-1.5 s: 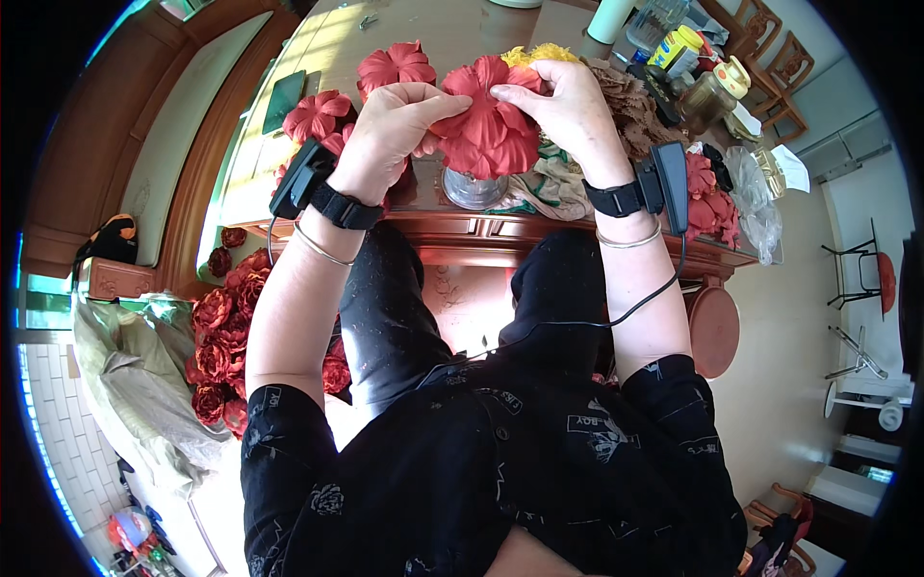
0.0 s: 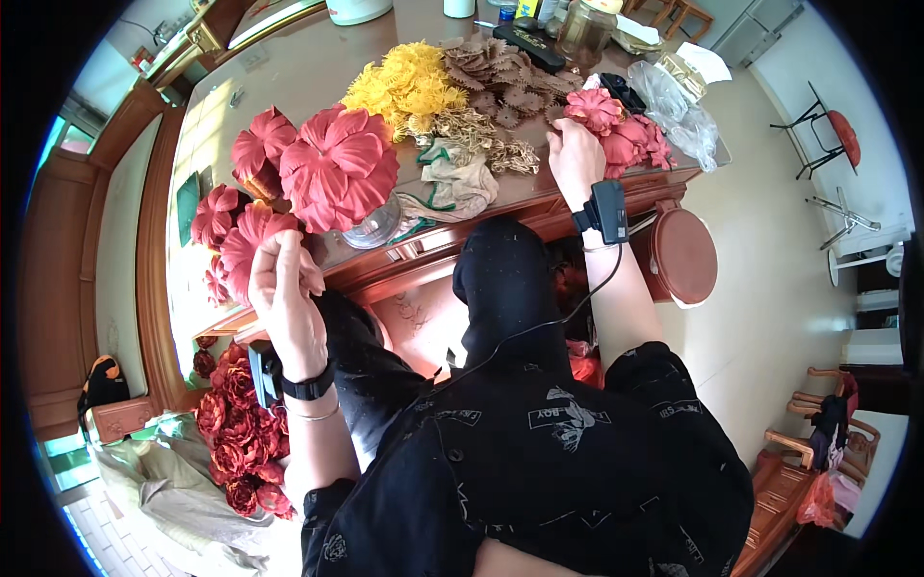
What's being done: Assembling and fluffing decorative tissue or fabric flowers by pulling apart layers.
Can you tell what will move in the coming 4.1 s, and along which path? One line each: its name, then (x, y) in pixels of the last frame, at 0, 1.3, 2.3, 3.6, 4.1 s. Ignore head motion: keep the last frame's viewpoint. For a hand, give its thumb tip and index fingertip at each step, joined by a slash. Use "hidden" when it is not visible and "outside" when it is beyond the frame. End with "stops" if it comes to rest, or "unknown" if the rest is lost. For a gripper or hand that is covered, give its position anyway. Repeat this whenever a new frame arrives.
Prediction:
brown serrated calyx disc: hidden hidden (475, 159) (335, 155) (333, 155)
left hand: (286, 235)/(295, 239) (348, 285)/(357, 292) (392, 272)/(402, 254) (316, 154)/(321, 166) (317, 157)/(323, 170)
right hand: (552, 131)/(557, 122) (555, 124)/(559, 128) (516, 151)/(507, 152) (346, 142)/(355, 148) (340, 143)/(354, 145)

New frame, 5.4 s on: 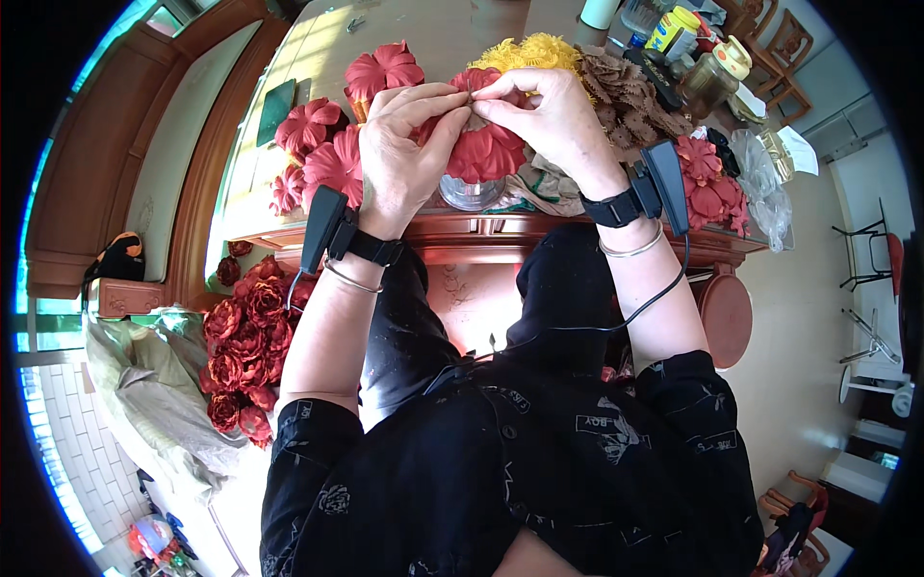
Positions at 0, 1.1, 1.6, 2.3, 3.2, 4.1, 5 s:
large red fabric flower: (482, 141) (482, 141) (481, 135) (484, 129) (484, 122) (335, 168) (289, 334)
left hand: (461, 115)/(463, 98) (459, 118)/(462, 100) (472, 135)/(462, 89) (485, 152)/(468, 80) (484, 148)/(473, 85) (294, 170)/(348, 129) (303, 334)/(286, 326)
right hand: (480, 106)/(479, 101) (483, 113)/(479, 103) (503, 123)/(497, 105) (536, 135)/(537, 123) (511, 129)/(496, 115) (516, 182)/(503, 174) (515, 247)/(507, 244)

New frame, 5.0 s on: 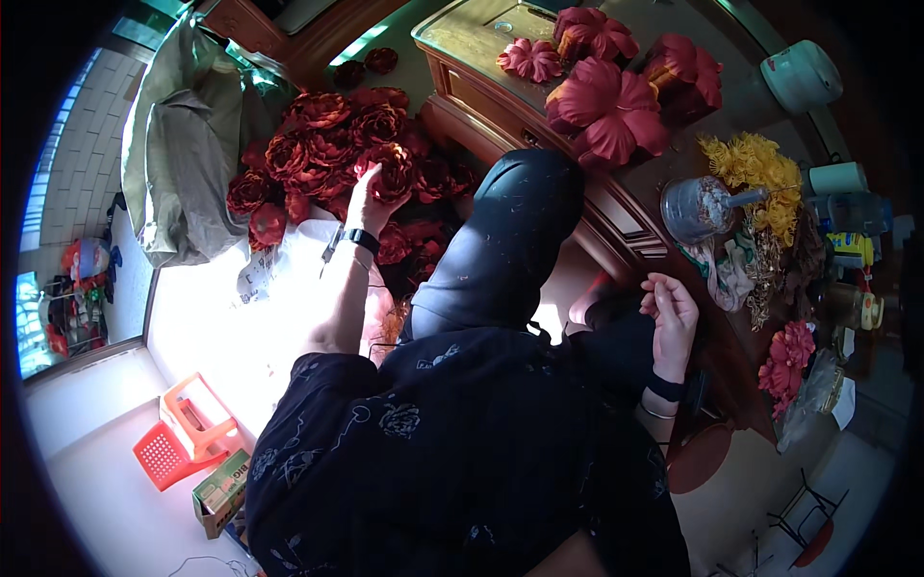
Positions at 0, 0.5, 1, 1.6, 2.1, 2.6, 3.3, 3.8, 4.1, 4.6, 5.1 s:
large red fabric flower: (385, 172) (380, 128) (380, 128) (380, 128) hidden hidden hidden hidden hidden hidden hidden
beige-gold stamen tuft: hidden hidden hidden hidden hidden hidden hidden (754, 244) (752, 247) (754, 247) (779, 225)
left hand: (399, 183)/(385, 162) (388, 122)/(385, 126) (420, 169)/(423, 175) (433, 208)/(440, 211) (416, 190)/(428, 192) (441, 160)/(448, 163) (617, 226)/(619, 230) (647, 273)/(641, 274) (634, 268)/(628, 273) (631, 272)/(628, 277) (724, 189)/(726, 174)
right hand: (659, 284)/(653, 275) (656, 298)/(650, 289) (655, 298)/(648, 291) (655, 302)/(650, 292) (649, 296)/(643, 289) (724, 285)/(730, 282) (766, 250)/(767, 247) (765, 253)/(761, 247) (766, 251)/(760, 245) (767, 255)/(764, 247) (803, 238)/(795, 220)

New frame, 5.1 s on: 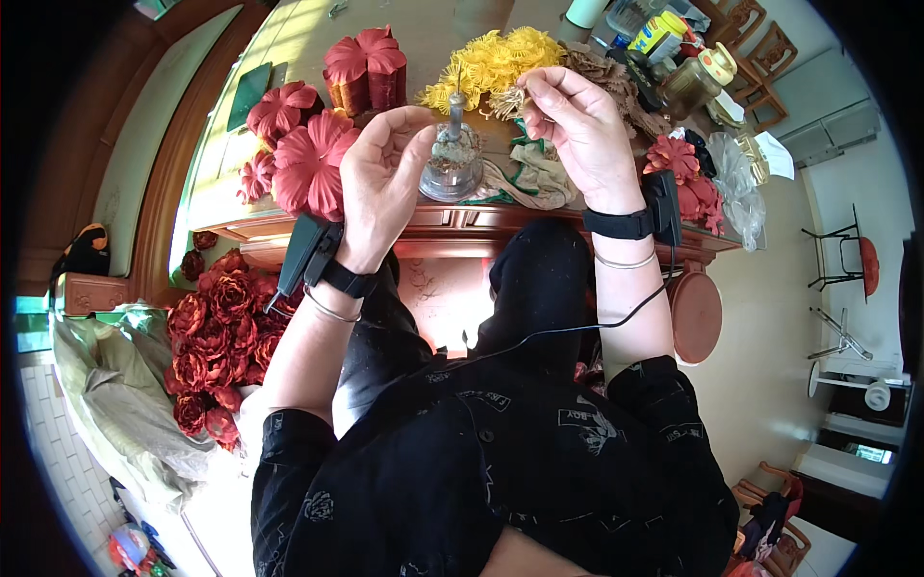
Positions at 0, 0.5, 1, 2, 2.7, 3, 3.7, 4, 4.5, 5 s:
beige-gold stamen tuft: (507, 101) (477, 72) (471, 72) (464, 80) stops
left hand: (431, 132)/(428, 117) (460, 101)/(463, 88) stops
right hand: (538, 85)/(520, 80) (504, 49)/(489, 48) (484, 43)/(480, 44) (470, 62)/(465, 62) (467, 58)/(465, 58) (466, 64)/(466, 62) (470, 57)/(464, 57) stops

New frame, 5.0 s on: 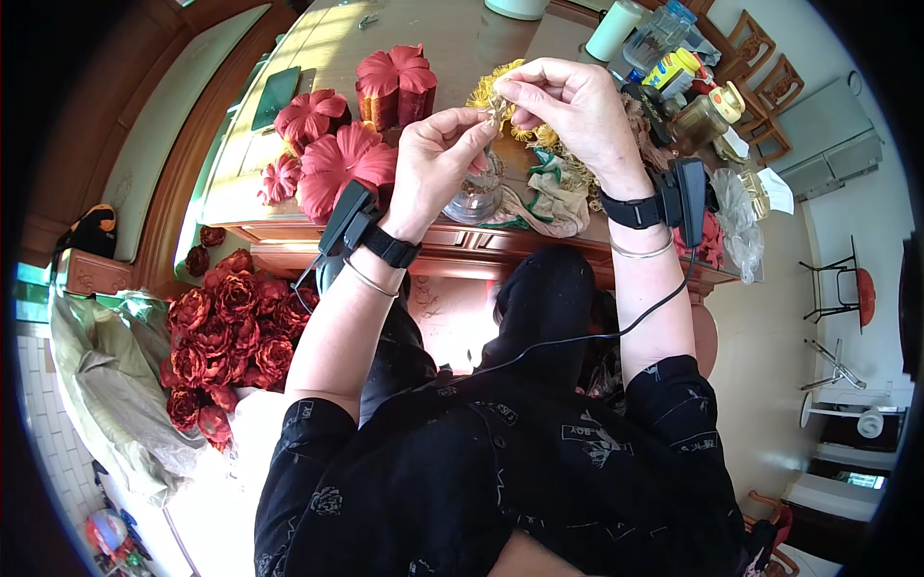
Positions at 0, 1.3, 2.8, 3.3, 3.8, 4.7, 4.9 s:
right hand: (507, 88)/(499, 89) (507, 87)/(499, 85) (506, 93)/(503, 94) (499, 99)/(503, 96) (503, 89)/(501, 92) (533, 113)/(519, 108) (521, 137)/(514, 123)

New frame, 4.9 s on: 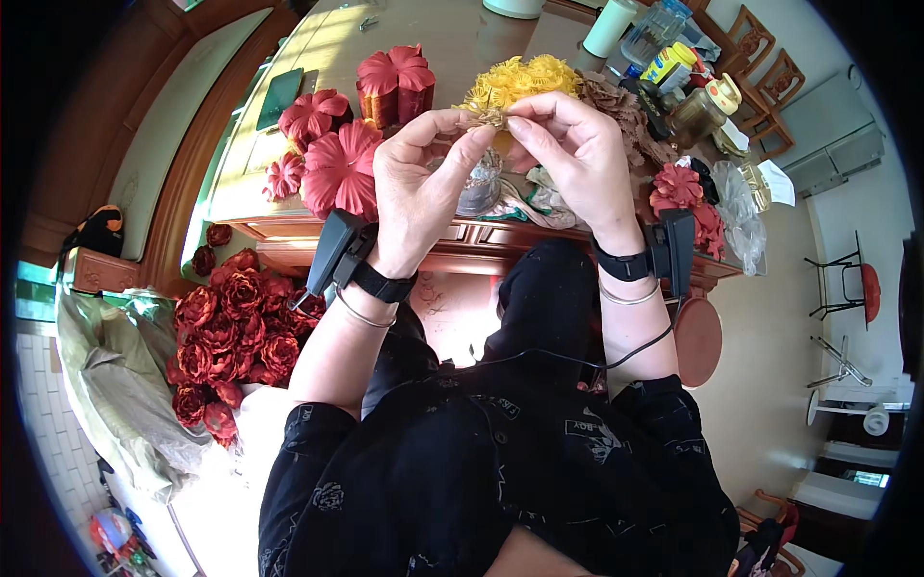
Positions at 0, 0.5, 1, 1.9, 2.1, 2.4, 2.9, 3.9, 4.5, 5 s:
beige-gold stamen tuft: (488, 114) (496, 123) (496, 126) (508, 65) (506, 65) (500, 65) (503, 64) (501, 63) (485, 97) (481, 90)
left hand: (485, 135)/(481, 124) (486, 144)/(479, 132) (488, 145)/(480, 131) (487, 123)/(484, 112) (489, 122)/(484, 112) (489, 123)/(484, 113) (489, 122)/(485, 114) (488, 123)/(485, 116) (488, 124)/(483, 115) (488, 102)/(477, 90)
right hand: (514, 128)/(507, 115) (514, 139)/(515, 109) (515, 145)/(511, 113) (512, 81)/(505, 70) (505, 82)/(501, 71) (498, 85)/(497, 70) (502, 84)/(498, 67) (500, 88)/(495, 81) (490, 115)/(489, 108) (488, 117)/(497, 106)

